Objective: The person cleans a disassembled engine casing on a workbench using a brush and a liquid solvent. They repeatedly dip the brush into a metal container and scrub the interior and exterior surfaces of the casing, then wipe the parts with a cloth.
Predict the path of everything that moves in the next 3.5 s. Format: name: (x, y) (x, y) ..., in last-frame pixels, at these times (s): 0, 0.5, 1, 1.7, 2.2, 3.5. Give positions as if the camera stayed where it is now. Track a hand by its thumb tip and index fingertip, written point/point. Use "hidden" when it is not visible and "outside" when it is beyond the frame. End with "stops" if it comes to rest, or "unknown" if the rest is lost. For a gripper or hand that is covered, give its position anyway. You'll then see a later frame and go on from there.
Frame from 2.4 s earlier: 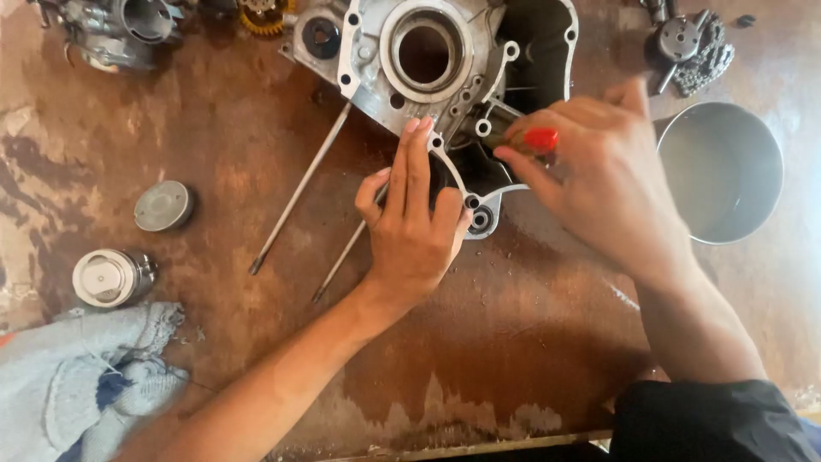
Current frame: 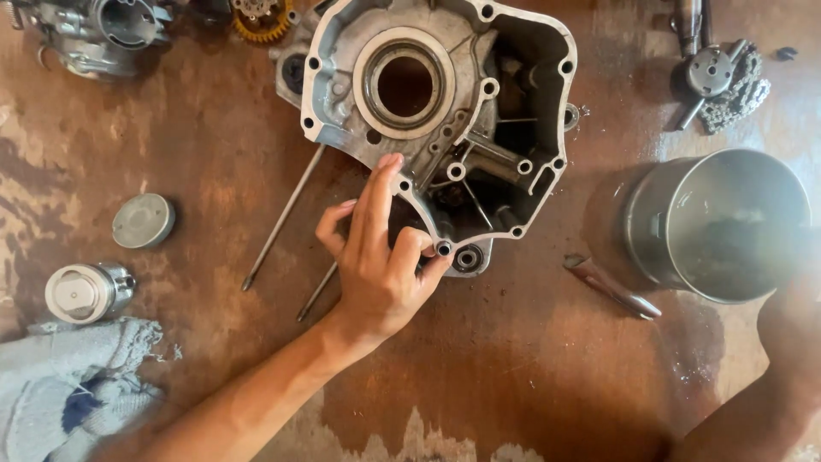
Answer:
wooden paintbrush with red tip: hidden hidden (765, 213) (476, 241) (428, 138) (428, 157)
left hand: (452, 239)/(420, 246) (451, 241)/(424, 246) (457, 241)/(423, 242) (443, 258)/(405, 251) stops

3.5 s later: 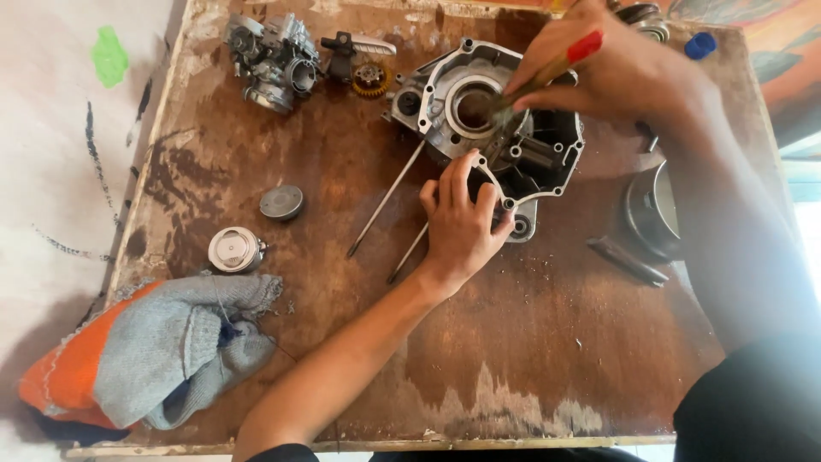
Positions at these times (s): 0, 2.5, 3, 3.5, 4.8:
wooden paintbrush with red tip: (541, 77) hidden hidden (696, 239) (694, 233)
grey, orange and navy cloth: (151, 352) (194, 322) (120, 311) (340, 194) (409, 111)
left hand: (512, 212)/(491, 197) (229, 292)/(195, 276) (21, 295)/(21, 273) (344, 161)/(350, 156) (502, 143)/(497, 121)

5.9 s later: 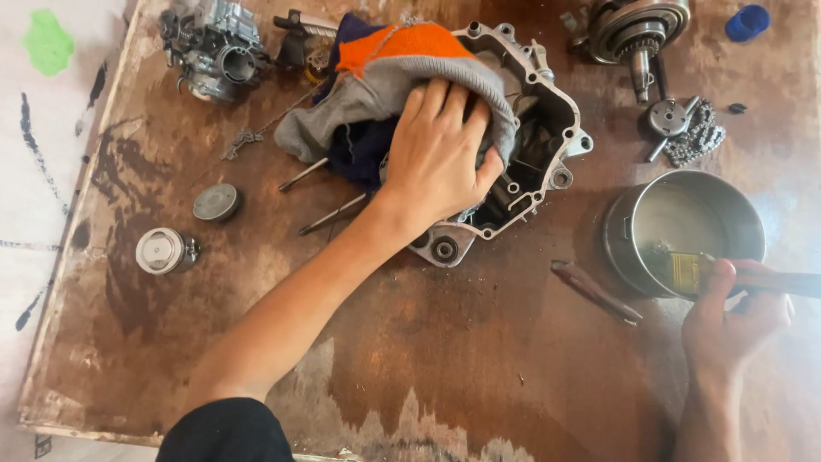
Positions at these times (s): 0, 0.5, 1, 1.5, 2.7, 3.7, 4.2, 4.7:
wooden paintbrush with red tip: (741, 277) (735, 276) (727, 279) (737, 282) (741, 281) (733, 269) (740, 275) (729, 265)
silver engine casing: (500, 139) (492, 135) (488, 133) (490, 138) (485, 112) (437, 120) (452, 114) (441, 108)
grey, orange and navy cloth: (391, 87) (390, 90) (379, 98) (383, 107) (391, 109) (121, 242) (306, 124) (295, 122)
left hand: (492, 148)/(473, 103) (464, 142)/(457, 117) (465, 172)/(442, 153) (478, 169)/(449, 173) (485, 227)/(486, 183) (230, 230)/(194, 206) (407, 73)/(389, 87) (329, 61)/(341, 83)
right hand: (726, 264)/(716, 267) (722, 272)/(711, 279) (721, 279)/(712, 278) (724, 269)/(714, 273) (723, 271)/(718, 273) (711, 271)/(714, 273) stops

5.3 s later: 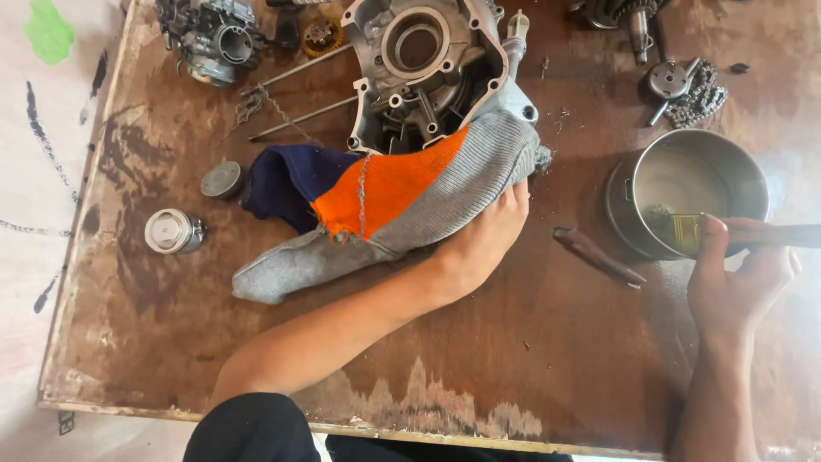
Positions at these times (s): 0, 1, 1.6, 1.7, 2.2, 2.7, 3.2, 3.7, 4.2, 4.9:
wooden paintbrush with red tip: (734, 234) (734, 237) (742, 239) (743, 241) (742, 238) (746, 237) (742, 240) (738, 238) (746, 237) (786, 233)
silver engine casing: (430, 74) (430, 74) (430, 74) (430, 74) (419, 73) (451, 80) (471, 120) (465, 125) stops
grey, orange and navy cloth: (385, 199) (395, 199) (391, 195) (385, 193) (397, 168) (391, 170) (375, 180) (421, 225) (406, 229) (376, 190)
left hand: (503, 182)/(500, 151) (547, 183)/(529, 132) (481, 171)/(502, 143) (468, 180)/(487, 152) (518, 95)/(505, 68) (501, 139)/(492, 119) (396, 202)/(396, 204) (507, 277)/(485, 275) (485, 251)/(485, 253) (416, 199)/(420, 162)
right hand: (717, 230)/(718, 236) (720, 238)/(722, 241) (715, 232)/(721, 242) (716, 234)/(724, 243) (719, 234)/(725, 244) (718, 231)/(725, 243) (726, 245)/(730, 245) (724, 241)/(728, 242) (727, 235)/(731, 240) (762, 214)/(779, 216)

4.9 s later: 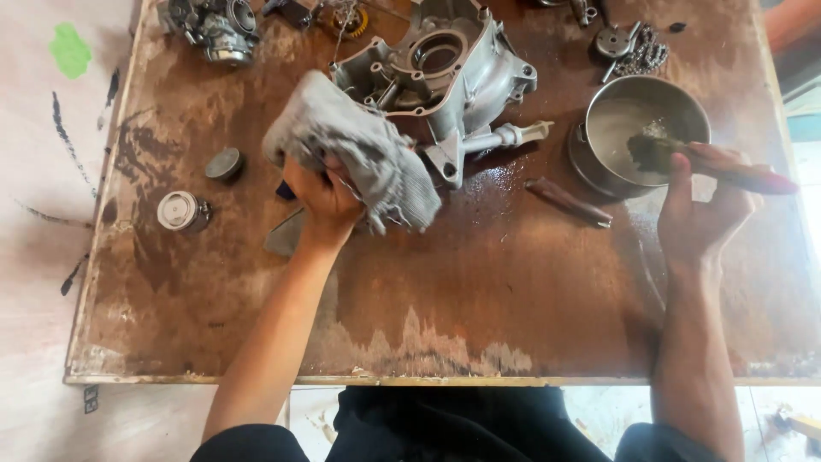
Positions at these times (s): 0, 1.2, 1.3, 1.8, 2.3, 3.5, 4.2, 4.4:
wooden paintbrush with red tip: (708, 163) (706, 180) (707, 177) (706, 183) (746, 204) (540, 136) (542, 151) (546, 153)
silver engine casing: (434, 83) (434, 83) (434, 83) (434, 83) (437, 106) (426, 107) (428, 102) (433, 103)
grey, orange and navy cloth: (349, 154) (127, 219) (116, 231) (168, 238) stops
left hand: (385, 159)/(387, 127) (23, 196)/outside (43, 197)/(18, 196) (271, 224)/(224, 188) (455, 153)/(438, 95) (447, 171)/(429, 81) (447, 182)/(433, 75) (450, 173)/(435, 77)
right hand: (687, 149)/(701, 150) (691, 177)/(696, 167) (688, 172)/(695, 164) (676, 177)/(686, 174) (728, 177)/(783, 154) (485, 148)/(497, 120) (489, 143)/(509, 133) (504, 156)/(509, 117)

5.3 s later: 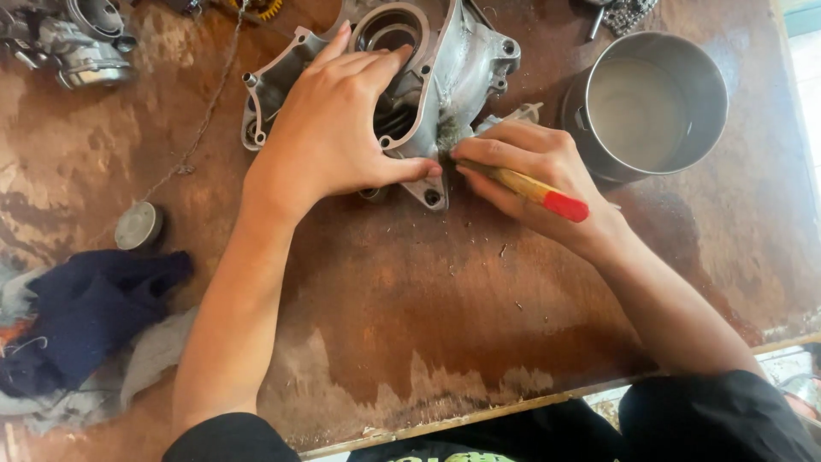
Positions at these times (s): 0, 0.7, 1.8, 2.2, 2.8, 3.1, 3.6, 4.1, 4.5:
wooden paintbrush with red tip: (516, 182) (618, 72) (608, 26) (612, 35) (570, 91) (601, 93) (588, 87) (578, 127) (567, 120)
silver engine casing: (391, 83) (397, 78) (396, 72) (400, 68) (396, 78) (393, 77) stops
right hand: (467, 175)/(459, 150) (558, 58)/(568, 24) (541, 47)/(548, 36) (540, 39)/(551, 25) (507, 89)/(516, 59) (522, 76)/(528, 53) (546, 78)/(541, 51) (509, 119)/(503, 95) (517, 113)/(507, 85)

